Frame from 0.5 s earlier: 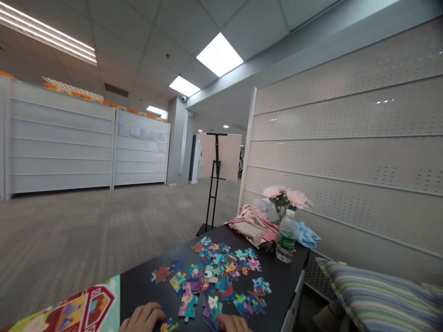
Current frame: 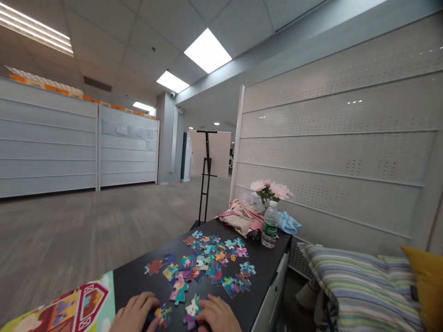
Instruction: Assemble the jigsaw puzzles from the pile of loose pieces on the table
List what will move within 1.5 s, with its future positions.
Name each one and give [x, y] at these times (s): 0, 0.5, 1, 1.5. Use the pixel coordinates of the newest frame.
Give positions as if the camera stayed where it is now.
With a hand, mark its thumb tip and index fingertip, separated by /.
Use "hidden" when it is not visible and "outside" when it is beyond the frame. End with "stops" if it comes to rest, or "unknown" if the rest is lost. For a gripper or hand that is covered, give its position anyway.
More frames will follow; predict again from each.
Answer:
dark blue multicolored puzzle piece: hidden [163, 315] outside outside
right hand: outside/[193, 320] [253, 298]/[238, 283] [205, 309]/[205, 298] [213, 255]/[216, 253]

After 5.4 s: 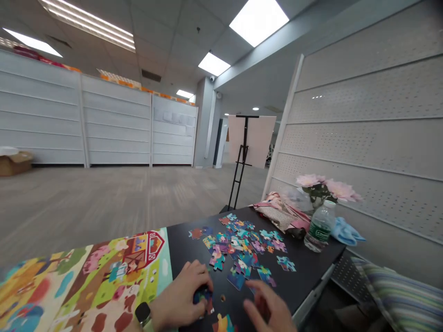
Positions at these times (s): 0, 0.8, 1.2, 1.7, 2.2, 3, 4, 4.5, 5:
dark blue multicolored puzzle piece: [206, 300] [203, 293] [202, 291] [201, 292] [201, 286] [206, 295] [202, 295] [200, 286] [200, 286]
orange and blue puzzle piece: [223, 324] [223, 324] [223, 324] [223, 324] [223, 324] [218, 324] [218, 315] stops
blue and red puzzle piece: hidden [264, 240] [213, 295] [214, 294] [215, 300] [217, 304] [216, 297] hidden hidden
left hand: [202, 305]/[211, 295] [206, 311]/[211, 291] [203, 301]/[209, 289] [208, 314]/[210, 290] [197, 299]/[209, 287] [194, 310]/[214, 289] [192, 304]/[213, 291] [196, 246]/[200, 235] [200, 236]/[197, 230]
right hand: [246, 296]/[244, 283] [258, 244]/[257, 248] [219, 296]/[216, 292] [220, 293]/[216, 289] [237, 296]/[228, 301] [229, 314]/[218, 306] [228, 313]/[217, 307] unknown

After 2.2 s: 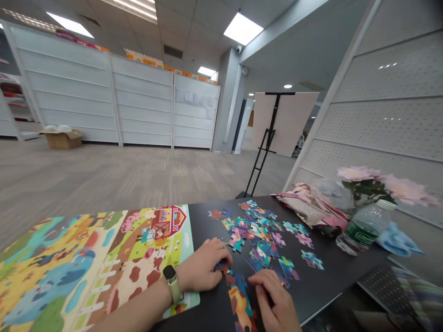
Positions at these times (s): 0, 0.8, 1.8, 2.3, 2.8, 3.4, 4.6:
reddish-brown puzzle piece: [215, 214] [215, 214] [215, 214] [217, 215] [213, 217] [217, 296] [221, 287]
dark blue multicolored puzzle piece: [221, 266] [227, 274] [222, 273] [220, 265] stops
orange and blue puzzle piece: [238, 301] [237, 301] [235, 292] stops
left hand: [217, 275]/[230, 268] [214, 284]/[234, 271] [213, 279]/[233, 272] [216, 227]/[220, 217] [220, 219]/[217, 212] [220, 286]/[227, 287] [221, 302]/[216, 304]
right hand: [259, 283]/[249, 285] [249, 297]/[237, 286] [247, 295]/[236, 287] unknown

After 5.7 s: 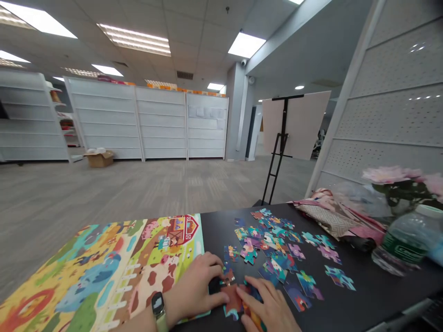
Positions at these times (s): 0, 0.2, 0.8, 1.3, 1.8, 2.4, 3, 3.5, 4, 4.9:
reddish-brown puzzle piece: [233, 300] [233, 303] [232, 305] [232, 304] [232, 301] [234, 304] [236, 304] [237, 305] [236, 308] [239, 302]
blue and red puzzle piece: hidden hidden hidden hidden [248, 289] hidden hidden hidden hidden [257, 294]
left hand: [227, 305]/[226, 284] [231, 310]/[227, 286] [231, 315]/[228, 289] [231, 310]/[228, 290] [227, 304]/[230, 293] [225, 301]/[238, 305] [234, 331]/[236, 311] [231, 330]/[235, 313] [234, 327]/[244, 312] [228, 320]/[241, 288]
right hand: [247, 317]/[236, 290] [245, 316]/[238, 286] [243, 316]/[236, 289] [240, 314]/[234, 294] [261, 306]/[248, 281] [256, 315]/[242, 290] [256, 313]/[244, 287] [255, 313]/[244, 289] [254, 315]/[242, 302] [265, 310]/[251, 288]

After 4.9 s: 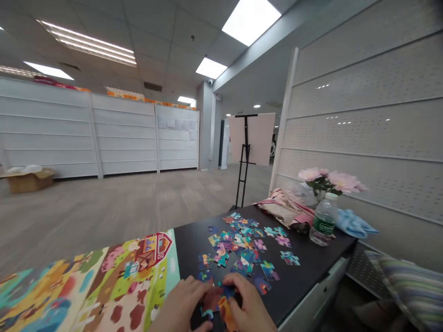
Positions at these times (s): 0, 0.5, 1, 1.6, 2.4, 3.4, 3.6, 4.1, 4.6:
reddish-brown puzzle piece: [210, 302] hidden hidden hidden [212, 315] [212, 305] [211, 308] [205, 304] [205, 304]
brown puzzle piece with turquoise edge: [228, 219] [228, 219] [228, 219] [225, 217] [271, 242] stops
blue and red puzzle piece: [229, 291] [227, 292] [224, 292] [224, 292] [224, 292] [223, 290] [222, 292] stops
right hand: [234, 302]/[222, 287] [212, 300]/[209, 298] [278, 246]/[271, 245] [220, 220]/[220, 218] [243, 283]/[234, 279] [232, 308]/[222, 305] [231, 312]/[222, 309] [231, 302]/[223, 291] [232, 296]/[226, 293]

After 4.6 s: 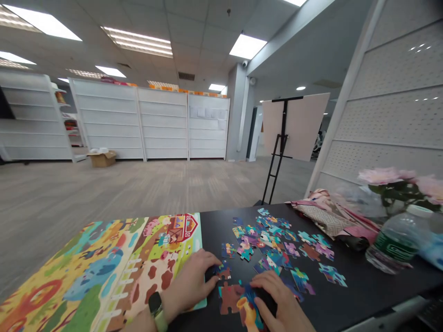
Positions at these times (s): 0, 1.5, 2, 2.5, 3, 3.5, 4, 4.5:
brown puzzle piece with turquoise edge: [311, 252] [311, 252] [312, 253] [307, 252] [306, 250] [219, 311] [228, 320] [228, 320]
left hand: [215, 280]/[223, 270] [218, 297]/[229, 289] [219, 308]/[234, 292] [212, 295]/[224, 282] [197, 280]/[218, 274] [210, 297]/[222, 283] [220, 326]/[221, 307] [220, 308]/[234, 292]
right hand: [256, 295]/[250, 290] [258, 295]/[250, 288] [319, 261]/[314, 252] [310, 261]/[307, 248] [310, 258]/[303, 244] [227, 302]/[220, 300] [272, 280]/[269, 279] [280, 284]/[271, 278]

